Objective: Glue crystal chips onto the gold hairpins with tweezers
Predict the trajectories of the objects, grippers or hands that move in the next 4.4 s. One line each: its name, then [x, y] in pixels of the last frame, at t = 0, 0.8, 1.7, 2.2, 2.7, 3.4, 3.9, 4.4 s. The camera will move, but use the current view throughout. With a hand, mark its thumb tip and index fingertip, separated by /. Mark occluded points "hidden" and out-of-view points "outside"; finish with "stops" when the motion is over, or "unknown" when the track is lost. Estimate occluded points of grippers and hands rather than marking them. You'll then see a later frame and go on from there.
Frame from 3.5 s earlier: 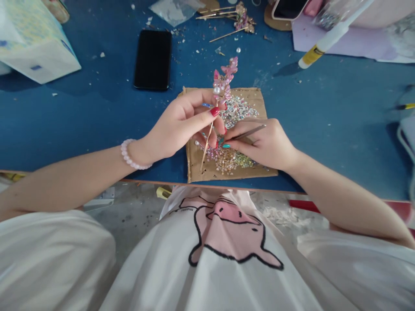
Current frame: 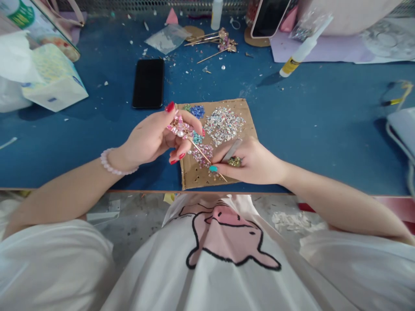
gold hairpin with pink flower ornament: [185, 134] [180, 135] [183, 138] [182, 138] [183, 139] [182, 140] stops
left hand: [178, 103]/[195, 134] [183, 107]/[189, 139] [184, 102]/[193, 145] [185, 102]/[190, 146] [187, 103]/[191, 146] [182, 101]/[191, 148] stops
right hand: [212, 166]/[214, 172] [209, 158]/[210, 159] [210, 157]/[208, 159] [209, 155]/[207, 157] [207, 156]/[205, 157] [209, 157]/[206, 159] [209, 156]/[207, 158] [207, 155]/[204, 157]

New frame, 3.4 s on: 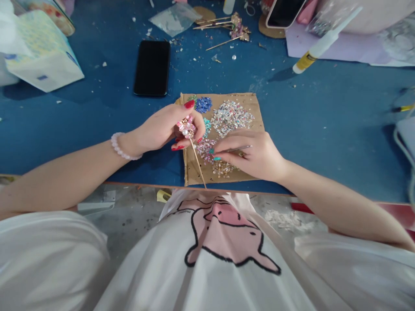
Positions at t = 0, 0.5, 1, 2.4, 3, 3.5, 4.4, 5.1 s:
gold hairpin with pink flower ornament: [189, 132] [189, 134] [189, 135] [189, 136] [190, 136] [192, 137] [191, 136] [191, 142]
metal tweezers: [231, 149] [232, 148] [230, 147] [229, 145] [232, 147] [246, 145] [257, 147] [237, 159]
left hand: [193, 88]/[197, 143] [195, 91]/[197, 144] [192, 88]/[197, 144] [206, 103]/[199, 145] [207, 102]/[199, 145] [203, 103]/[202, 146] [210, 104]/[199, 146] [209, 116]/[192, 145]
right hand: [214, 153]/[211, 155] [215, 152]/[211, 154] [212, 151]/[209, 152] [211, 149]/[206, 151] [213, 150]/[210, 153] [221, 148]/[220, 153] [226, 147]/[223, 154] [214, 162]/[213, 167]

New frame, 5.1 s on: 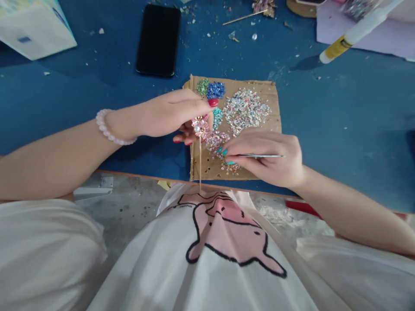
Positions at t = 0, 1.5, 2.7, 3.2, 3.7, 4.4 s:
gold hairpin with pink flower ornament: [200, 132] [202, 136] [200, 133] [198, 138] [195, 145] [194, 142]
metal tweezers: [252, 156] [235, 153] [235, 152] [240, 152] [259, 157] [267, 151]
left hand: [226, 103]/[201, 137] [215, 113]/[204, 140] [231, 101]/[201, 139] [216, 121]/[194, 147] [217, 132]/[189, 153] [213, 129]/[191, 150]
right hand: [225, 157]/[223, 162] [214, 157]/[215, 157] [216, 153]/[216, 158] [220, 156]/[219, 160] [225, 162]/[225, 166] [231, 158]/[231, 162]

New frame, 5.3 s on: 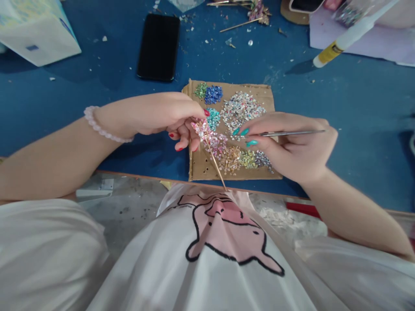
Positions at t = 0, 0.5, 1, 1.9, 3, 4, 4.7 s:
gold hairpin with pink flower ornament: [206, 136] [207, 134] [212, 128] [223, 122] [223, 125] [221, 130] [217, 142]
metal tweezers: [280, 134] [307, 117] [366, 94] [302, 133] [278, 139] [283, 139] [273, 147]
left hand: [203, 121]/[191, 146] [202, 130]/[203, 135] [207, 128]/[210, 134] [213, 135]/[233, 114] [216, 138]/[232, 118] [213, 140]/[236, 121] [205, 152]/[235, 138]
right hand: [243, 136]/[244, 140] [264, 121]/[261, 122] [311, 101]/[305, 91] [259, 130]/[255, 133] [246, 135]/[239, 142] [249, 133]/[245, 140] [243, 144]/[242, 151]

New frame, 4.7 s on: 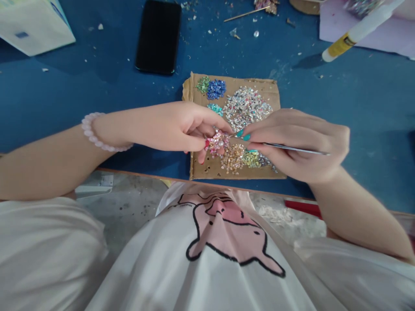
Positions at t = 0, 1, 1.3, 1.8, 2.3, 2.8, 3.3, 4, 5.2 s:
metal tweezers: [280, 146] [275, 149] [274, 148] [273, 146] [273, 145] [273, 144] [273, 145] [272, 144] [275, 141]
left hand: [207, 150]/[238, 136] [207, 151]/[239, 139] [206, 151]/[240, 138] [208, 152]/[242, 140] [205, 152]/[238, 140] [208, 151]/[235, 139] [206, 152]/[236, 142] [209, 152]/[236, 146] [211, 146]/[239, 144]

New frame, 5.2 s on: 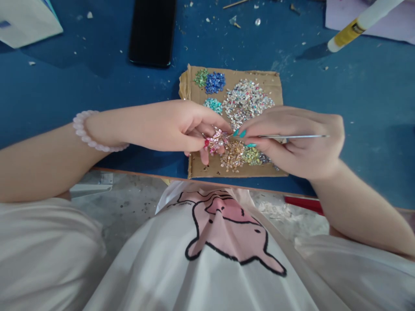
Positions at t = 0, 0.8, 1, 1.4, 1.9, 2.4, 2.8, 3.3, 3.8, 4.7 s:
gold hairpin with pink flower ornament: [217, 139] [218, 138] [218, 138] [218, 138] [218, 138] [216, 140] [216, 140] [216, 140] [217, 140] [219, 116]
metal tweezers: [278, 136] [279, 137] [277, 138] [278, 138] [278, 136] [275, 135] [276, 135] [277, 134] [289, 128] [265, 115]
left hand: [209, 143]/[239, 141] [211, 142]/[239, 127] [210, 142]/[236, 127] [211, 145]/[237, 126] [204, 144]/[237, 127] [204, 142]/[237, 129] [206, 144]/[237, 136] [207, 145]/[234, 143] [207, 147]/[236, 139] [207, 119]/[234, 100]
right hand: [243, 138]/[244, 145] [245, 137]/[242, 146] [244, 137]/[242, 145] [244, 136]/[244, 145] [243, 138]/[244, 143] [242, 138]/[242, 144] [244, 137]/[245, 143] [244, 136]/[242, 145] [254, 132]/[251, 136] [267, 108]/[254, 117]

